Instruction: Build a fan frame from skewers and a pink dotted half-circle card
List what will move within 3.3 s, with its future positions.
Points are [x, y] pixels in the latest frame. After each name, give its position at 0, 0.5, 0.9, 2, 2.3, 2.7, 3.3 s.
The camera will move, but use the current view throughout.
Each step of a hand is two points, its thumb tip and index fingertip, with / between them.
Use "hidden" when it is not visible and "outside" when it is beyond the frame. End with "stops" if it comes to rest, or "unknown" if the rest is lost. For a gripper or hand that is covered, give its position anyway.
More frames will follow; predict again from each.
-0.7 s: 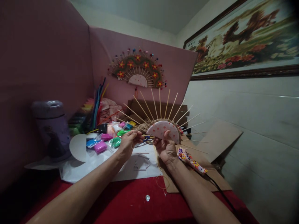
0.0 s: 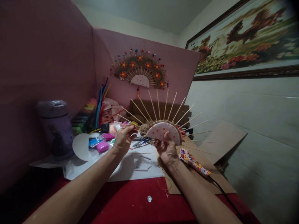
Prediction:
left hand: [135, 126]/[135, 126] [137, 127]/[136, 126] [137, 129]/[136, 126] [137, 130]/[142, 130] [138, 131]/[142, 131] [140, 131]/[143, 133] [142, 134]/[145, 132]

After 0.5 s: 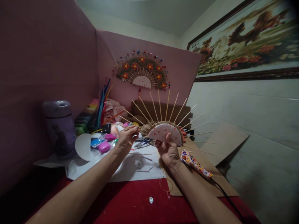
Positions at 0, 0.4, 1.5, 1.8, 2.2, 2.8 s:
left hand: [138, 127]/[138, 127] [139, 130]/[138, 127] [139, 131]/[144, 131] [139, 132]/[144, 131] [141, 131]/[145, 133] [144, 134]/[147, 133]

